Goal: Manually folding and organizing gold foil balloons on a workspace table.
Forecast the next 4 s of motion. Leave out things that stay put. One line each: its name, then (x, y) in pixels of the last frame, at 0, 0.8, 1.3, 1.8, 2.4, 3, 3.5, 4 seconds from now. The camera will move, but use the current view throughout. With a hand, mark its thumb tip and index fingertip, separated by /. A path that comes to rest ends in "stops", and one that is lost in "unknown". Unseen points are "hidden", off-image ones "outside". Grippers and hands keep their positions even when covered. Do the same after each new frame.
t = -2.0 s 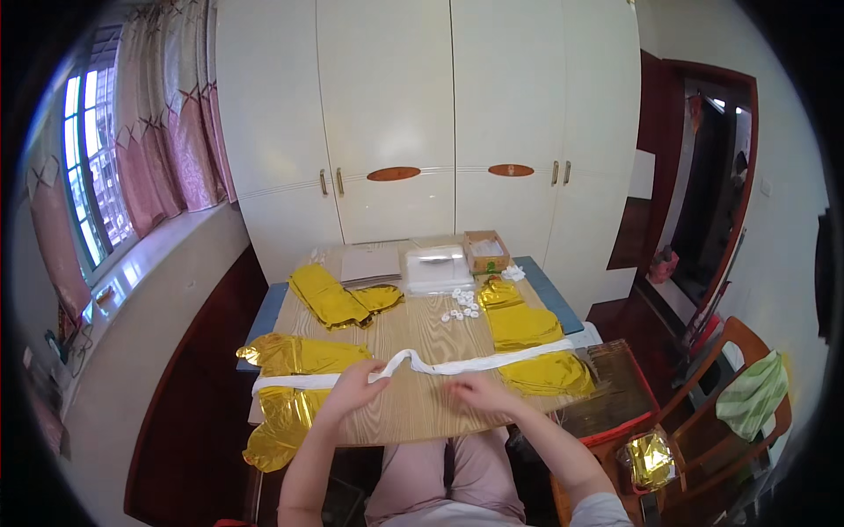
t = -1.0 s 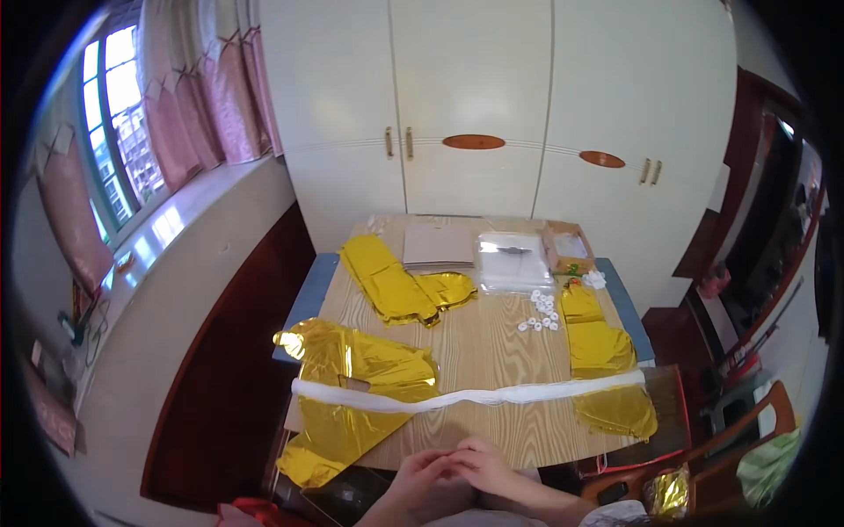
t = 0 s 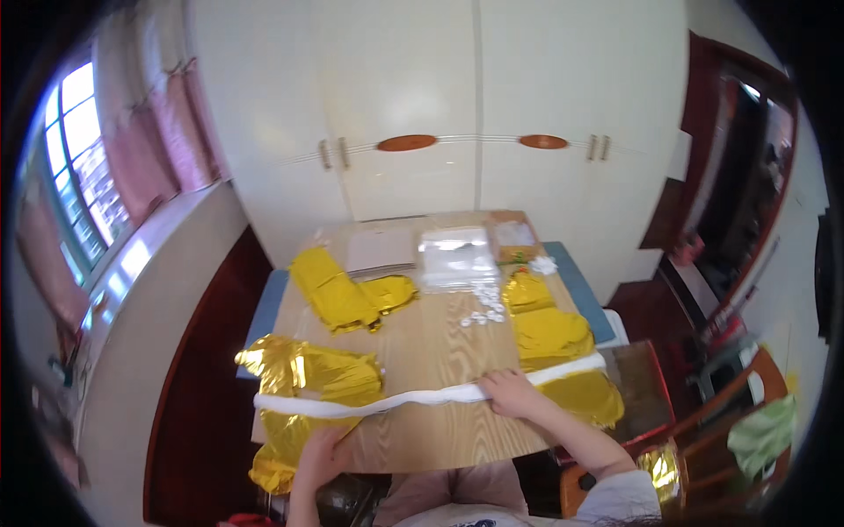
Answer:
long white fabric strip: (433, 397) (450, 398) (508, 503) (442, 505) (418, 508) stops
left hand: (350, 452)/(344, 429) (268, 392)/(262, 384) (233, 485)/(232, 483) (311, 494)/(314, 493) (278, 467)/(273, 460) (276, 447)/(272, 441) (269, 443)/(268, 443) (260, 451)/(257, 447)
right hand: (492, 400)/(482, 383) (591, 368)/(590, 361) (613, 447)/(616, 452) (527, 506)/(521, 498) (360, 383)/(358, 358) (371, 381)/(375, 354) (372, 389)/(369, 364) (367, 397)/(355, 377)

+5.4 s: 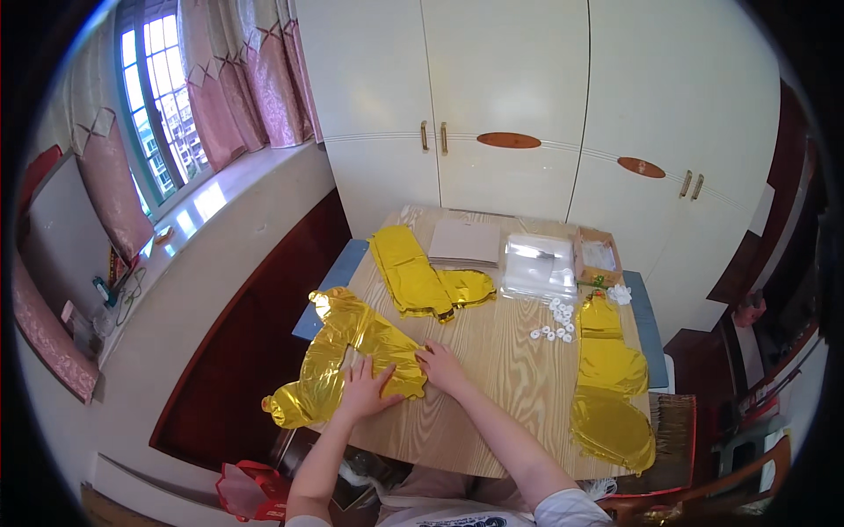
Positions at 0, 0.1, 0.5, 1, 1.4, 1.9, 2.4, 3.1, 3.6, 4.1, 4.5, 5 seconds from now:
stack of gold foil letter A balloons: (346, 358) (343, 362) (342, 363) (344, 363) (344, 362) (345, 363) (346, 362) (351, 357) (364, 360) (351, 361) (348, 358) (401, 383)
left hand: (400, 398)/(390, 364) (400, 401)/(388, 367) (404, 401)/(390, 369) (399, 404)/(393, 388) (395, 398)/(395, 390) (397, 396)/(395, 389) (398, 391)/(393, 382) (348, 356)/(344, 361) (342, 361)/(338, 370) (383, 378)/(377, 375) (362, 382)/(354, 385) (419, 410)/(408, 411)
right hand: (417, 368)/(421, 349) (412, 380)/(416, 355) (409, 383)/(412, 364) (417, 402)/(412, 384) (417, 388)/(415, 386) (411, 385)/(414, 381) (410, 380)/(410, 368) (373, 412)/(367, 381) (387, 404)/(384, 376) (382, 395)/(378, 377) (357, 384)/(348, 362) (427, 396)/(423, 377)

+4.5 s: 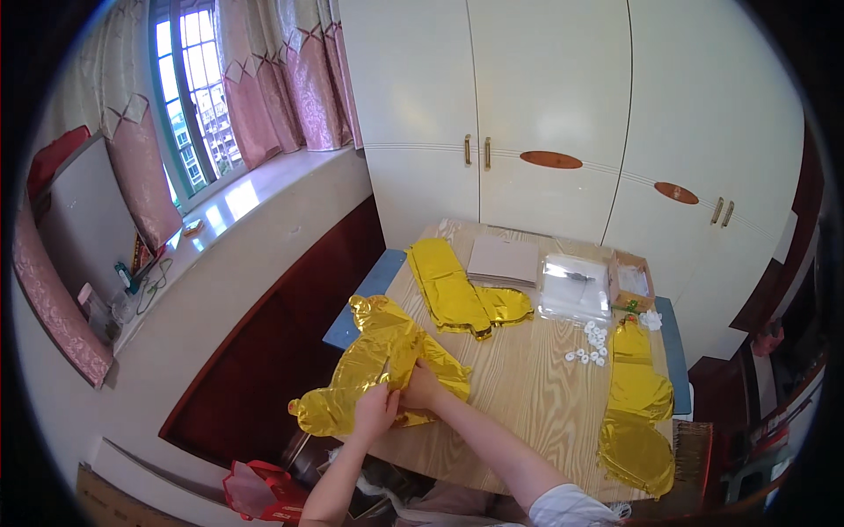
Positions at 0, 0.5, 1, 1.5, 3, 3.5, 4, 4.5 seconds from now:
stack of gold foil letter A balloons: (382, 366) (435, 396) (447, 412) (448, 411) (419, 406) (429, 401) stops
left hand: (398, 392)/(389, 395) (454, 425)/(443, 426) (412, 405)/(403, 395) (415, 414)/(400, 391) (326, 391)/(318, 395) (446, 433)/(441, 422) (499, 456)/(489, 449) (502, 442)/(490, 440)
right hand: (390, 394)/(383, 371) (460, 411)/(458, 391) (463, 423)/(456, 408) (455, 437)/(450, 417) (499, 435)/(498, 408) (528, 447)/(521, 436) (525, 442)/(526, 440) (514, 431)/(514, 422)

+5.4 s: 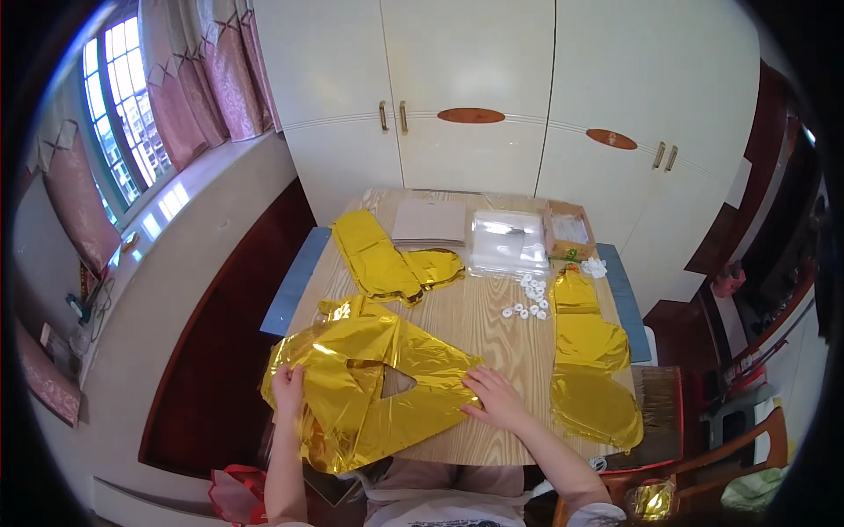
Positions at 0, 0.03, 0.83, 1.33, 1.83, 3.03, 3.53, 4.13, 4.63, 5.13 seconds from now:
left hand: (300, 368)/(293, 381) (294, 368)/(288, 381) (275, 397)/(257, 376) (451, 419)/(441, 408) (376, 390)/(372, 393) (323, 366)/(323, 364) (294, 355)/(288, 343) (256, 374)/(236, 361) (444, 430)/(441, 418) (460, 421)/(455, 415)
right hand: (463, 407)/(466, 379) (463, 407)/(466, 379) (473, 411)/(468, 405) (459, 402)/(458, 396) (459, 405)/(456, 386) (464, 419)/(461, 403) (471, 416)/(466, 407) (471, 416)/(473, 411) (477, 417)/(472, 411) (486, 409)/(483, 404)

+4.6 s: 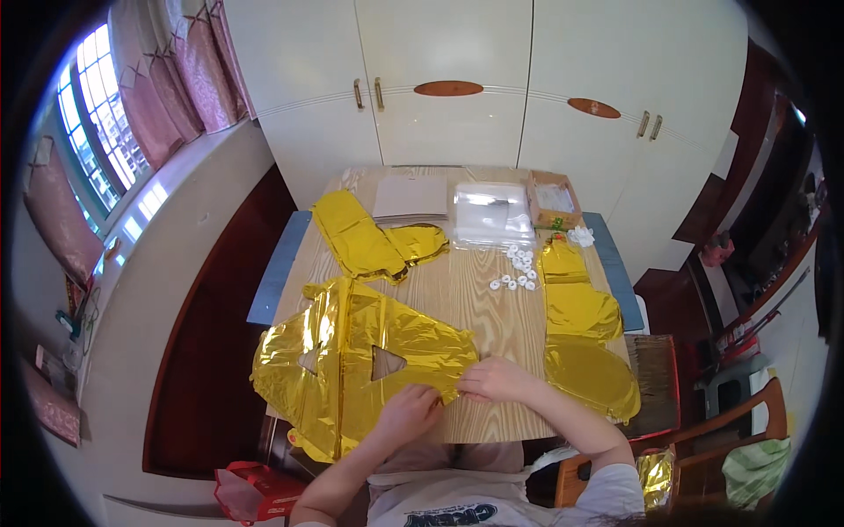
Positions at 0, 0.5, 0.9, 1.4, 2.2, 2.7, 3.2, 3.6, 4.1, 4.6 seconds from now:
left hand: (440, 409)/(436, 396) (455, 398)/(449, 392) (457, 394)/(450, 387) (436, 372)/(426, 374) (257, 365)/(255, 373) (256, 378)/(237, 368) (452, 404)/(448, 390) (452, 399)/(445, 388) (455, 399)/(447, 385) (455, 384)/(446, 383)
right hand: (472, 393)/(467, 387) (481, 384)/(477, 379) (470, 378)/(471, 374) (464, 373)/(462, 359) unknown

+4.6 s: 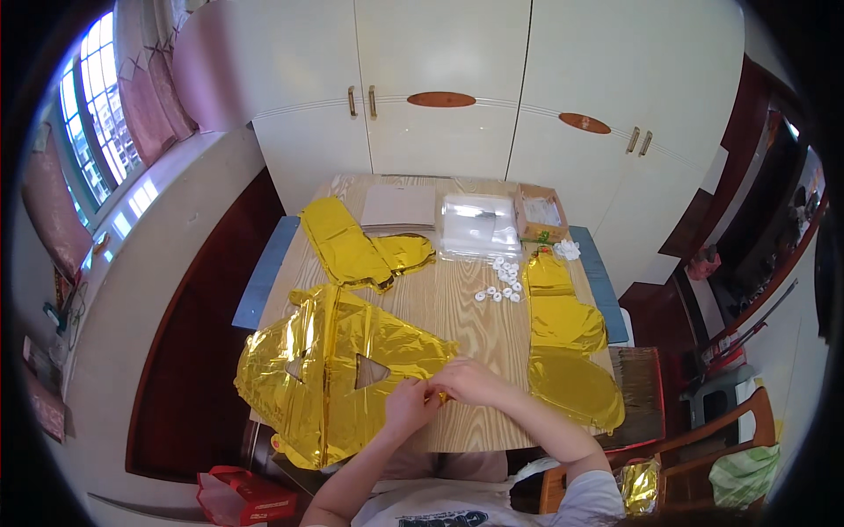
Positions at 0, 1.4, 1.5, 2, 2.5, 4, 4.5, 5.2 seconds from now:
left hand: (438, 394)/(429, 393) (271, 375)/(269, 376) (290, 373)/(278, 371) (294, 377)/(281, 366) (234, 374)/(223, 364) (422, 408)/(416, 401) (416, 401)/(410, 402) (355, 381)/(349, 382)
right hand: (438, 390)/(437, 385) (442, 405)/(441, 363) stops

